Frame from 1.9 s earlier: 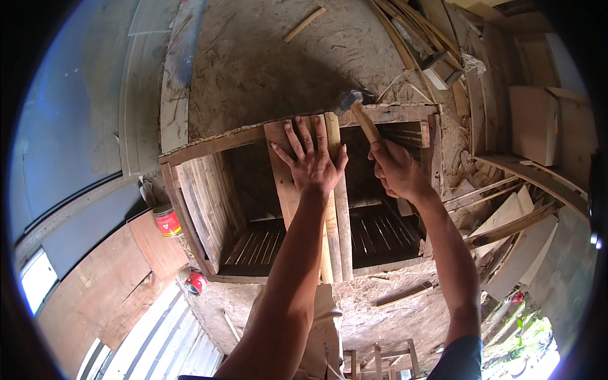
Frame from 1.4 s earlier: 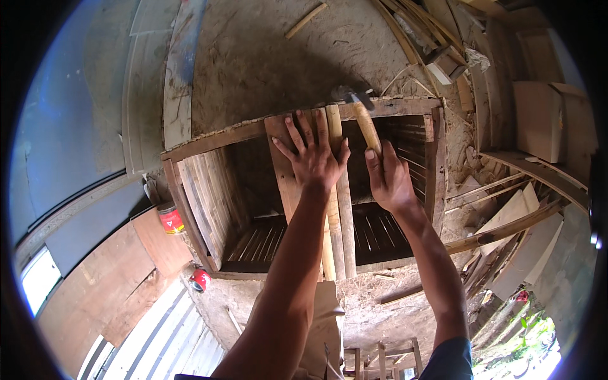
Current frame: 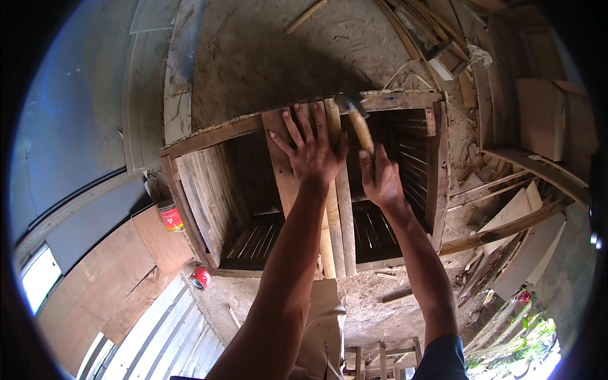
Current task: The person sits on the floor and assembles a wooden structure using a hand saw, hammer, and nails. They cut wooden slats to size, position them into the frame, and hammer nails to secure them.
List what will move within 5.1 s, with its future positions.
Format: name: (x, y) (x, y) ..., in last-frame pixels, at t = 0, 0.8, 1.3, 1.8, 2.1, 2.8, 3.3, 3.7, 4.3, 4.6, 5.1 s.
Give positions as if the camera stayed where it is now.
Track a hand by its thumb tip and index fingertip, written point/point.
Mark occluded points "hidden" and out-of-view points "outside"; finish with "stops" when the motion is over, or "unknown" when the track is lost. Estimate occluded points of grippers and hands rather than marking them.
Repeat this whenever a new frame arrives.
claw hammer with wooden handle: (363, 133) (368, 137) (372, 143) (371, 141) (359, 129) (384, 204) (382, 300) (365, 316) (325, 313) (325, 308) (331, 305)
small wooden stool with white top: hidden hidden hidden hidden hidden hidden hidden hidden (315, 336) (315, 336) (303, 319)
right hand: (366, 154)/(372, 152) (364, 153)/(371, 150) (363, 155)/(372, 156) (361, 153)/(372, 153) (359, 155)/(374, 148) (361, 217)/(359, 220) (366, 310)/(369, 310) (352, 323)/(350, 322) (320, 323)/(320, 318) (321, 326)/(320, 321) (316, 327)/(308, 324)

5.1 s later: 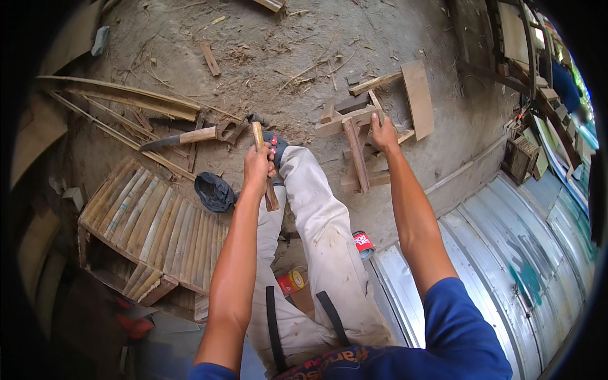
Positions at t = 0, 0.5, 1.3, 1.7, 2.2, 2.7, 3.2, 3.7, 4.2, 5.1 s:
claw hammer with wooden handle: (261, 154) (236, 167) (200, 193) (200, 183) (123, 200) (187, 250) (205, 153) (221, 162) stops
small wooden stool with white top: (359, 142) (344, 147) (316, 174) (316, 170) (235, 197) hidden hidden hidden hidden hidden
black plastic bag: (215, 192) (215, 192) (215, 192) (215, 192) (215, 192) (215, 192) (211, 189) (222, 183) (224, 181) (221, 195)
left hand: (267, 147)/(269, 145) (244, 161)/(246, 157) (208, 186)/(211, 180) (208, 178)/(210, 173) (121, 189)/(130, 177) (179, 244)/(183, 230) (216, 190)/(215, 188) (237, 181)/(226, 185) (235, 182)/(227, 185) (170, 283)/(165, 291)
right hand: (371, 114)/(381, 119) (338, 133)/(356, 132) (291, 174)/(287, 149) (291, 172)/(298, 151) (149, 120)/(154, 115) (169, 233)/(169, 219) (207, 156)/(205, 149) (221, 174)/(221, 173) (224, 168)/(224, 165) (185, 159)/(190, 152)

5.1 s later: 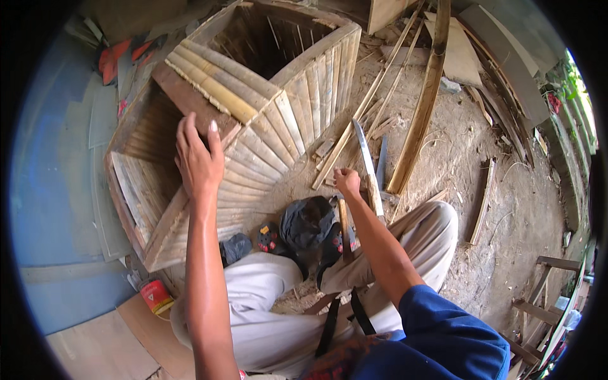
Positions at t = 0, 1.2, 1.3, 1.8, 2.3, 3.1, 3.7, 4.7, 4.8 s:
long narrow bamboo strip: (370, 95) (383, 78) (386, 80) (385, 100) (380, 97) (374, 80) (378, 75) (386, 101) (390, 101)
machete with wooden handle: (368, 166) (368, 166) (368, 166) (368, 166) (368, 166) (371, 161) (367, 166) (420, 155) (421, 155)
left hand: (213, 128)/(195, 114) (211, 127)/(198, 116) (211, 126)/(198, 116) (298, 161)/(288, 151) (331, 187)/(335, 204) (330, 169)/(334, 176) (334, 159)/(340, 169) (315, 258)/(316, 264) (321, 260)/(323, 264)
right hand: (333, 170)/(337, 176) (341, 140)/(336, 147) (348, 143)/(341, 151) (360, 164)/(325, 165) (363, 169)/(332, 173) (370, 196)/(382, 191) (364, 187)/(362, 197) (388, 179)/(395, 182) (389, 179)/(394, 181)

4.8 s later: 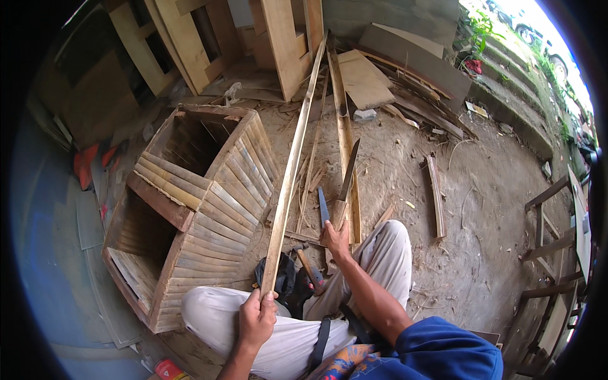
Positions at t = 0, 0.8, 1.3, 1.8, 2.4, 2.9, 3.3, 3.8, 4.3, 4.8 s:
long narrow bamboo strip: (293, 161) (331, 179) (325, 182) (319, 180) (312, 179) (314, 185) (313, 184) (315, 180) (314, 178) (316, 174)
machete with wooden handle: (345, 190) (390, 175) (315, 281) (323, 265) (319, 263) (339, 220) (344, 195) (350, 197) (327, 244) (334, 237)
left hand: (270, 292)/(276, 297) (318, 284)/(327, 283) (321, 289)/(328, 292) (312, 286)/(320, 287) (301, 281)/(310, 282) (303, 284)/(312, 285) (304, 289)/(313, 290) (305, 289)/(314, 289) stops
right hand: (327, 220)/(334, 221) (368, 217)/(371, 217) (361, 280)/(359, 267) (362, 251)/(363, 241) (355, 267)/(356, 254) (359, 234)/(364, 228) (366, 219)/(371, 212) (369, 214)/(375, 209) (361, 237)/(361, 224) (362, 228)/(364, 221)

